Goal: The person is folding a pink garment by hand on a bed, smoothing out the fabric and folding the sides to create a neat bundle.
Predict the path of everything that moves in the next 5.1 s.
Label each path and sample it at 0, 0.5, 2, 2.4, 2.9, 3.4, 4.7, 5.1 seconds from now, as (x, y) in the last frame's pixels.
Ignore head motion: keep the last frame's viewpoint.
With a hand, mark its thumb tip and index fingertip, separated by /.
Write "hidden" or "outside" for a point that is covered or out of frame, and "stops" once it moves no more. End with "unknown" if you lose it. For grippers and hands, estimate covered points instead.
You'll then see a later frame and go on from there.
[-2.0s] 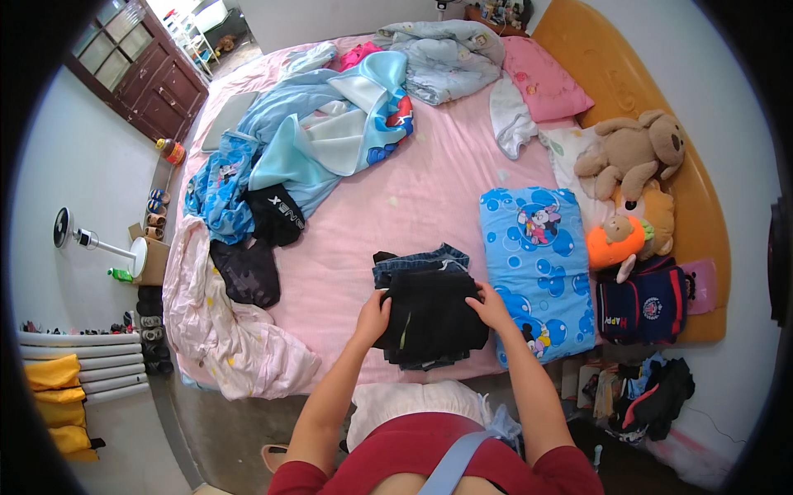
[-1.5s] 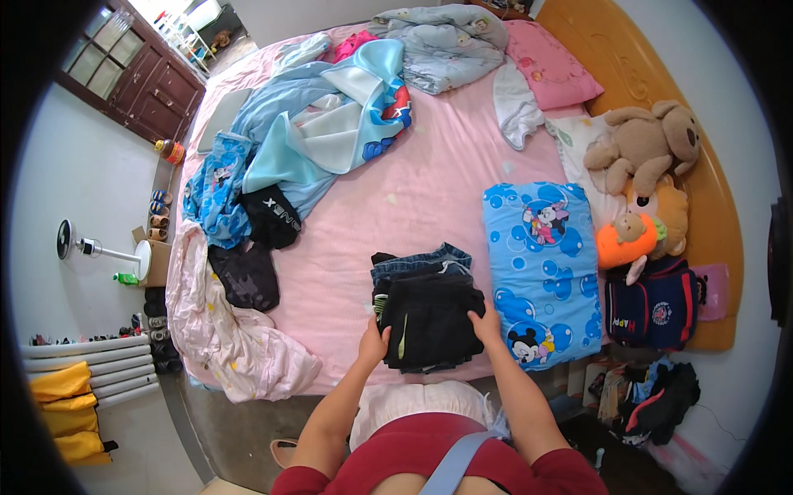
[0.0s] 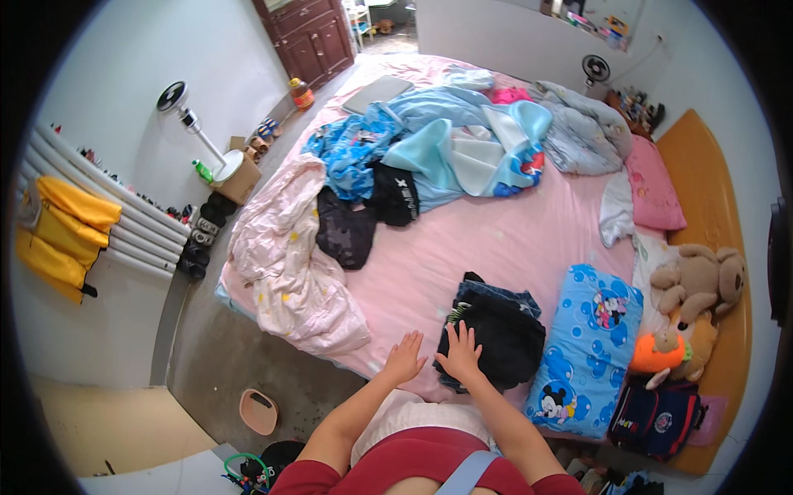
large pale pink cloth: (289, 262) (289, 262) (289, 262) (292, 241) (262, 226) (250, 226) (268, 227) (264, 227)
left hand: (425, 360)/(419, 335) (345, 347)/(336, 323) (273, 288)/(261, 269) (274, 260)/(278, 254) (269, 255)/(275, 250) (259, 263)/(264, 255) (270, 246)/(270, 250) (284, 267)/(285, 268)
right hand: (436, 358)/(450, 325) (359, 349)/(372, 314) (289, 313)/(301, 285) (297, 317)/(315, 291) (271, 280)/(292, 250) (272, 268)/(277, 241) (294, 257)/(307, 242) (286, 269)/(284, 248)

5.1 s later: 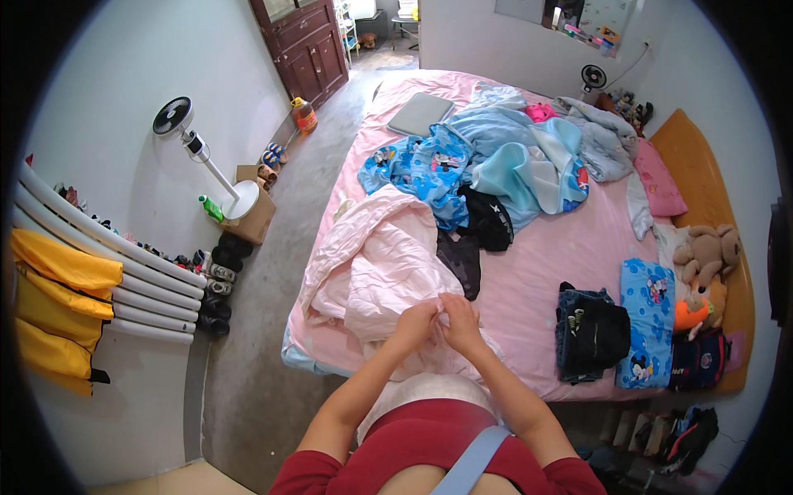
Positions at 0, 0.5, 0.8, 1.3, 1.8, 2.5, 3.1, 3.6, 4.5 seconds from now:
large pale pink cloth: (382, 272) (376, 276) (379, 273) (381, 273) (389, 274) (417, 240) (416, 258) (407, 265) (408, 265)
left hand: (437, 315)/(433, 316) (374, 323)/(356, 309) (374, 318)/(345, 301) (398, 325)/(398, 320) (400, 314)/(403, 305) (492, 244)/(481, 224) (447, 265)/(442, 256) (414, 325)/(417, 319) (447, 321)/(452, 315)
right hand: (444, 317)/(444, 295) (444, 322)/(442, 319) (448, 324)/(446, 322) (444, 332)/(463, 323) (470, 316)/(475, 315) (508, 184)/(502, 165) (472, 274)/(485, 258) (449, 327)/(460, 297) (454, 321)/(456, 314)

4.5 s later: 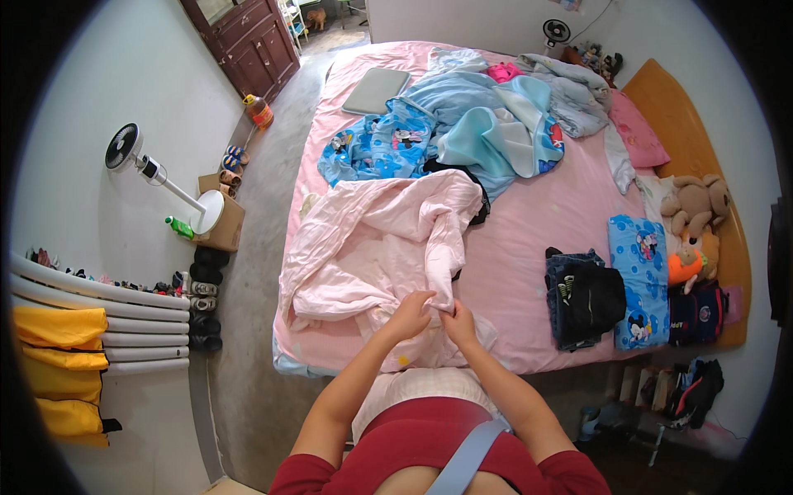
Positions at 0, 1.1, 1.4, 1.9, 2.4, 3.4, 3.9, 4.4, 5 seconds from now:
large pale pink cloth: (382, 257) (393, 264) (393, 268) (395, 269) (413, 263) (426, 269) (412, 272) (413, 269) (401, 276)
left hand: (431, 311)/(436, 303) (435, 362)/(436, 354) (427, 368)/(421, 337) (437, 350)/(431, 343) (487, 337)/(484, 330) (409, 360)/(416, 346) (400, 363)/(402, 357) (378, 366)/(391, 353) (389, 353)/(387, 350)
right hand: (439, 309)/(440, 302) (450, 351)/(444, 344) (456, 360)/(450, 353) (445, 369)/(438, 339) (502, 316)/(496, 316) (480, 348)/(474, 340) (423, 376)/(425, 353) (402, 371)/(408, 358) (426, 355)/(421, 349)

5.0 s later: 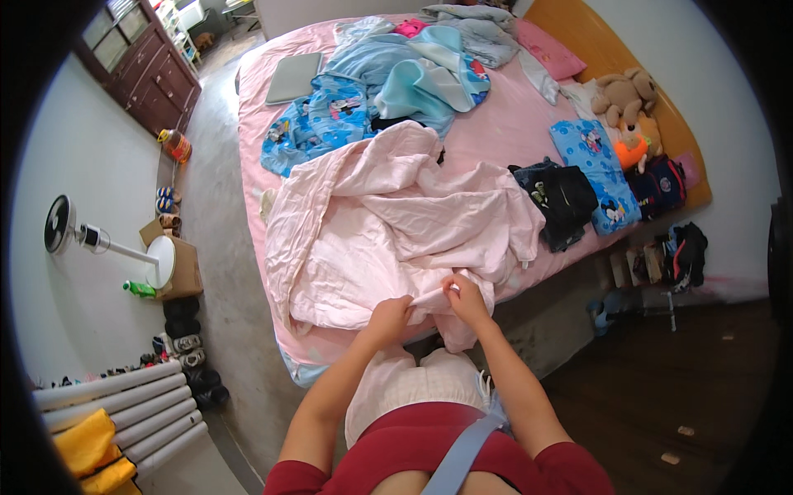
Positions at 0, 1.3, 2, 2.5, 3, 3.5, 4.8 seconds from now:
large pale pink cloth: (394, 229) (410, 231) (420, 236) (425, 245) (425, 260) (416, 270) (376, 322)
left hand: (414, 308)/(410, 308) (449, 323)/(457, 294) (429, 336)/(430, 332) (447, 334)/(439, 309) (408, 362)/(406, 355) (395, 385)/(389, 385) (366, 427)/(367, 422)
right hand: (449, 295)/(442, 291) (452, 280)/(444, 287) (442, 351)/(447, 315) (467, 325)/(462, 319) (489, 324)/(478, 320) (466, 333)/(462, 330) (394, 432)/(397, 423)

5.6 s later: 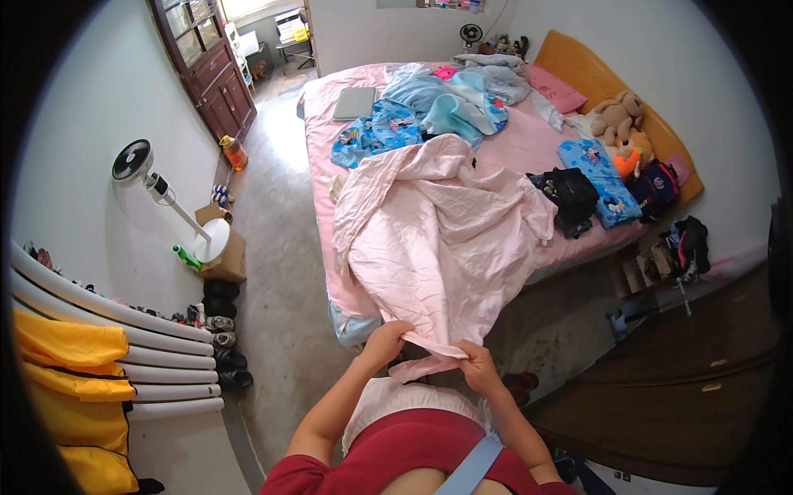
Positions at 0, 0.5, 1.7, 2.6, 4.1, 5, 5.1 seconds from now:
large pale pink cloth: (436, 241) (439, 245) (388, 233) (397, 227) (379, 232) (375, 238) (375, 239)
left hand: (404, 337)/(412, 330) (358, 341)/(353, 341) (354, 332)/(353, 331) (346, 307)/(347, 307) (325, 324)/(325, 322) (360, 324)/(361, 330) (354, 318)/(359, 326)
right hand: (454, 357)/(447, 351) (450, 357)/(445, 352) (351, 337)/(371, 310) (409, 307)/(412, 304) (349, 332)/(351, 321) (356, 308)/(365, 308) (355, 312)/(364, 304)

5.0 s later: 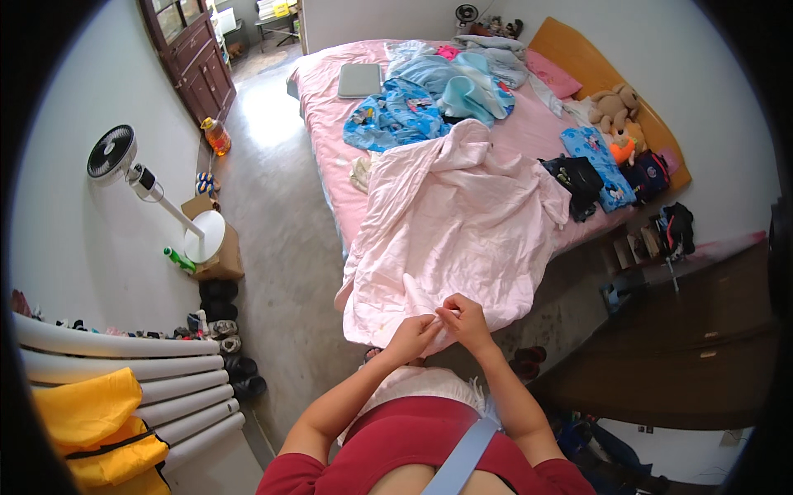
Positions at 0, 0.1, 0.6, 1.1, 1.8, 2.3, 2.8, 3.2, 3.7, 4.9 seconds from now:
large pale pink cloth: (449, 235) (448, 235) (460, 235) (450, 235) (447, 232) (426, 236) (397, 242) (400, 243) (408, 244) (438, 215)
left hand: (440, 327)/(436, 331) (431, 320)/(433, 327) (398, 316)/(406, 325) (421, 336)/(422, 324) (412, 323)/(411, 318) (393, 322)/(383, 319) (357, 308)/(359, 311) (358, 309)/(357, 312) (362, 311)/(358, 315) (410, 281)/(410, 282)
right hand: (437, 311)/(444, 309) (437, 314)/(444, 305) (463, 339)/(464, 326) (427, 329)/(421, 327) (446, 285)/(444, 285) (393, 308)/(388, 308) (363, 303)/(364, 302) (365, 275)/(356, 264) (380, 268)/(374, 266) (396, 236)/(395, 229)

